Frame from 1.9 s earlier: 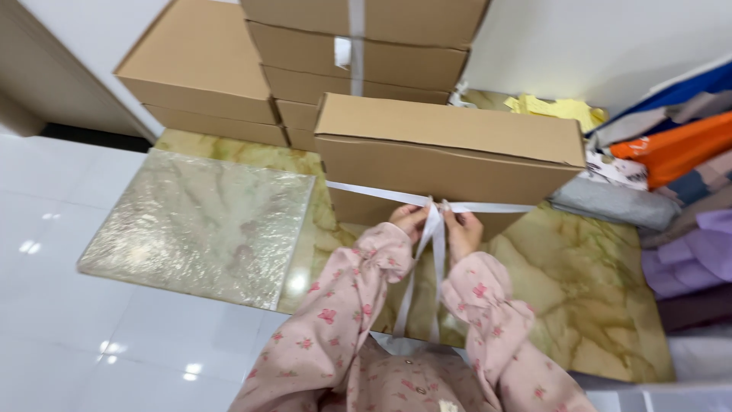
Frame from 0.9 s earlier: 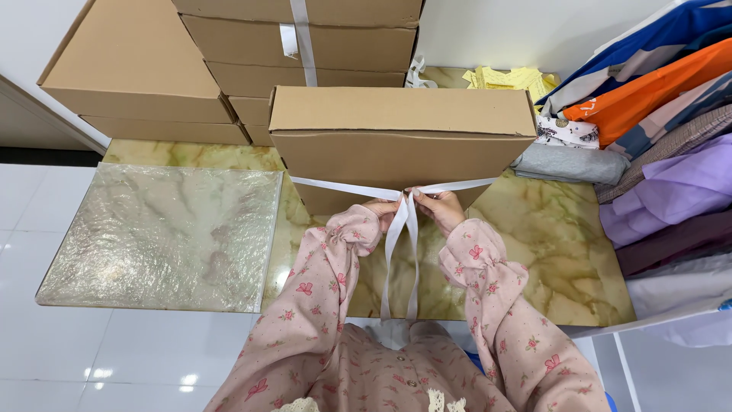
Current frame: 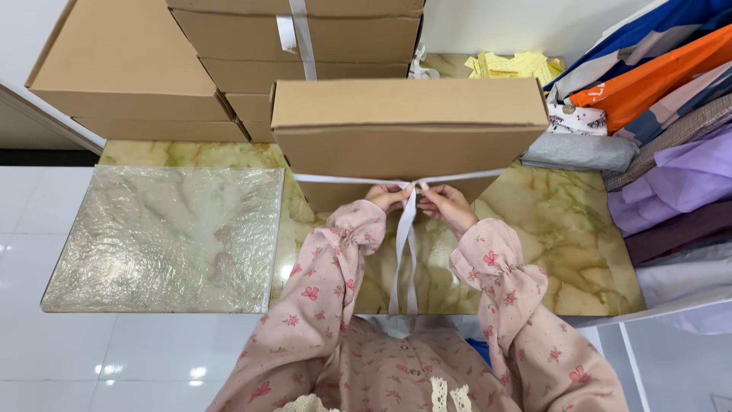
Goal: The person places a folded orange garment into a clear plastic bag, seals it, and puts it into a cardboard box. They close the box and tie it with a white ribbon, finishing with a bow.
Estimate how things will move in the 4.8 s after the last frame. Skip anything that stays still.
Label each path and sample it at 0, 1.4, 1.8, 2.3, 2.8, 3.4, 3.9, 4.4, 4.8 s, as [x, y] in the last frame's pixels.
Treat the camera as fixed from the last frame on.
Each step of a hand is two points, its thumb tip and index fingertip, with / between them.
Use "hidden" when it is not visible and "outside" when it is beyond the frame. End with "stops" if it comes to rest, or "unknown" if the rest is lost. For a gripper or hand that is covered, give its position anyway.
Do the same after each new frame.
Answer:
white ribbon: [411, 190] [410, 175] stops
left hand: [416, 187]/[414, 187] [417, 170]/[403, 175] [417, 168]/[401, 172] [415, 168]/[405, 175] [414, 174]/[410, 180] [406, 179]/[397, 181] [379, 188]/[394, 182] [382, 182]/[404, 177] [399, 181]/[404, 178]
right hand: [422, 186]/[423, 192] [423, 198]/[421, 172] [415, 170]/[416, 179] [416, 171]/[416, 180] [422, 172]/[422, 176] [422, 169]/[425, 176] [426, 172]/[428, 179] stops

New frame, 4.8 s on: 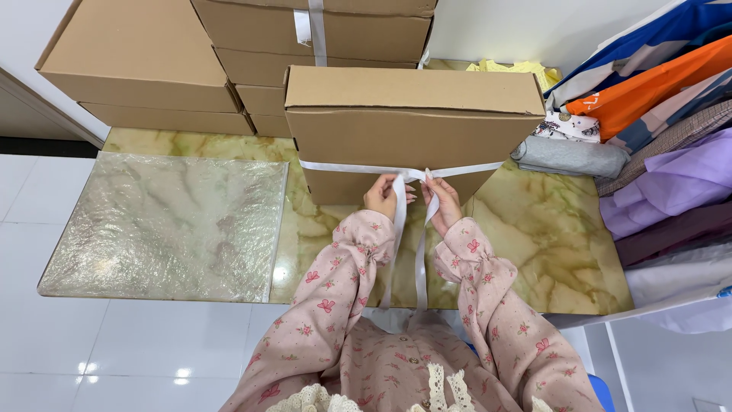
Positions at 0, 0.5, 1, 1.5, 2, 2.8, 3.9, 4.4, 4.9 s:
white ribbon: [412, 175] [398, 168] [411, 169] [415, 166] [415, 163] [407, 164] [406, 170] [408, 173] [408, 167]
left hand: [399, 181]/[404, 179] [393, 165]/[400, 161] [408, 163]/[413, 162] [413, 158]/[419, 157] [419, 111]/[424, 107] [439, 62]/[444, 69] [425, 92]/[433, 58] [426, 130]/[425, 61] [421, 129]/[416, 58]
right hand: [428, 174]/[431, 180] [416, 181]/[420, 186] [400, 183]/[402, 179] [400, 174]/[404, 174] [402, 181]/[402, 180] [405, 196]/[401, 190] [406, 212]/[396, 205] [404, 225]/[399, 217] [417, 226]/[409, 215]

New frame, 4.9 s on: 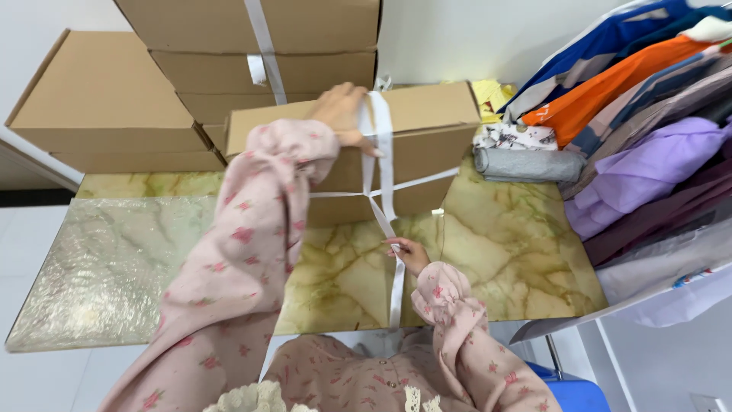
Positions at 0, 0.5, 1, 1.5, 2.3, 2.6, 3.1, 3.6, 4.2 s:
brown cardboard box: [357, 158] [372, 139] [388, 150] [406, 181] [370, 220] [375, 232] [363, 226] [384, 213] [384, 213]
white ribbon: [375, 192] [367, 170] [364, 205] [361, 225] [367, 216] [377, 201] [365, 200] [383, 217] [387, 212]
left hand: [376, 160]/[366, 95] [307, 131]/[293, 86] [302, 182]/[307, 106] [294, 210]/[310, 121] [342, 256]/[365, 201] [351, 282]/[376, 243] [377, 297]/[385, 250] [381, 260]/[389, 244] [380, 272]/[387, 238]
right hand: [393, 247]/[385, 237] [448, 206]/[431, 202] [442, 201]/[433, 193] [431, 163]/[429, 152] [393, 139]/[392, 125] [390, 141]/[391, 128] [399, 168]/[398, 163] [404, 180]/[403, 177] [398, 183]/[401, 179]

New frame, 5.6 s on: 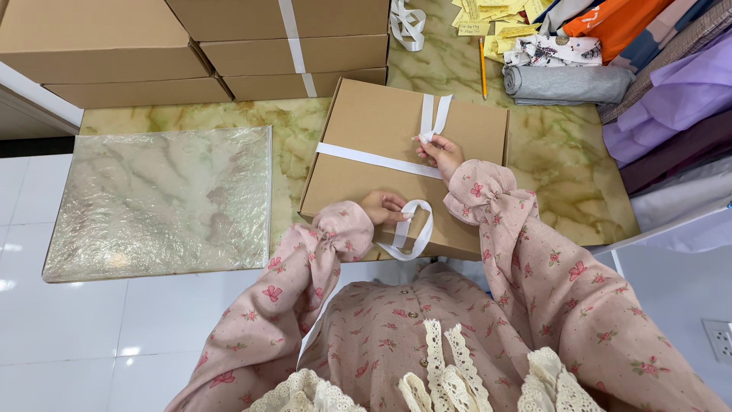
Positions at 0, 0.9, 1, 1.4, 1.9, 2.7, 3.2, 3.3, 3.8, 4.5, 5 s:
white ribbon: [409, 168] [433, 166] [435, 160] [429, 154] [417, 166] [412, 168] [413, 167] [413, 169] [408, 171] [403, 167] [409, 167]
left hand: [407, 216]/[405, 205] [442, 170]/[443, 170] [443, 155]/[444, 157] [443, 108]/[444, 110] [426, 76]/[433, 80] [416, 176]/[412, 171] [417, 145]/[415, 155] [416, 143]/[414, 152] [424, 153]/[424, 154] [418, 155]/[420, 155] [419, 145]/[418, 148]
right hand: [420, 139]/[417, 137] [427, 143]/[423, 141] [429, 146]/[427, 143] [424, 150]/[426, 149] [421, 161]/[422, 157] [421, 153]/[421, 151] [412, 164]/[412, 166] [409, 169]/[409, 173] [384, 240]/[372, 227] [400, 173]/[389, 168] [411, 170]/[408, 169]

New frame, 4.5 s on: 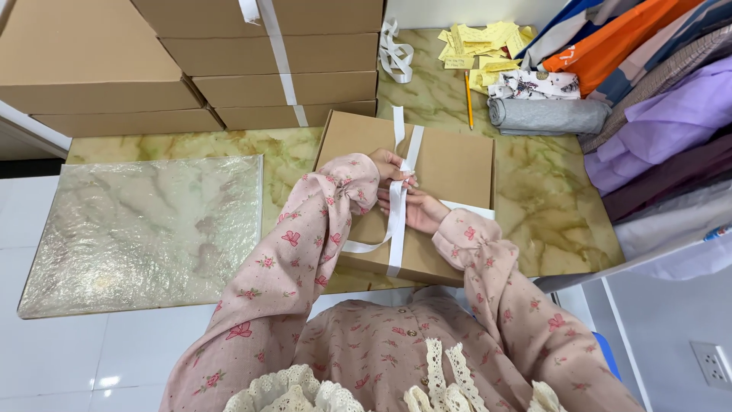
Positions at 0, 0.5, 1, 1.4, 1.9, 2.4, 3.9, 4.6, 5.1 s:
brown cardboard box: [403, 197] [403, 197] [403, 197] [403, 197] [403, 197] [403, 197] [420, 196] [423, 202] [423, 202]
white ribbon: [399, 189] [405, 188] [409, 184] [410, 185] [408, 190] [412, 194] [418, 194] [424, 201] [423, 200]
left hand: [413, 176]/[415, 176] [414, 167]/[413, 170] [407, 165]/[408, 169] [413, 166]/[411, 169] [395, 172]/[383, 184] [393, 187]/[385, 189] [345, 186]/[322, 180] [338, 221]/[318, 216] [418, 201]/[405, 205]
right hand: [396, 195]/[385, 189] [406, 191]/[404, 190] [443, 180]/[450, 183] [429, 168]/[426, 175] [428, 189]/[434, 198] [433, 198]/[441, 201] [447, 204]/[422, 196] [449, 203]/[428, 201] [449, 205]/[428, 202]

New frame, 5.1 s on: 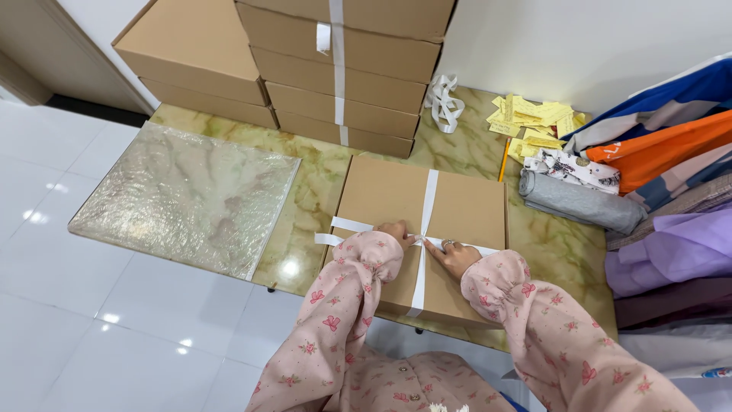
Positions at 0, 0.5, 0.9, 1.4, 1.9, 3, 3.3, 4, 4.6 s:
left hand: [416, 239]/[404, 238] [411, 241]/[407, 239] [407, 239]/[408, 229] [393, 234]/[391, 230] [400, 240]/[398, 235] [415, 249]/[415, 254] [424, 256]/[421, 258] [406, 217]/[405, 223] [420, 217]/[419, 212]

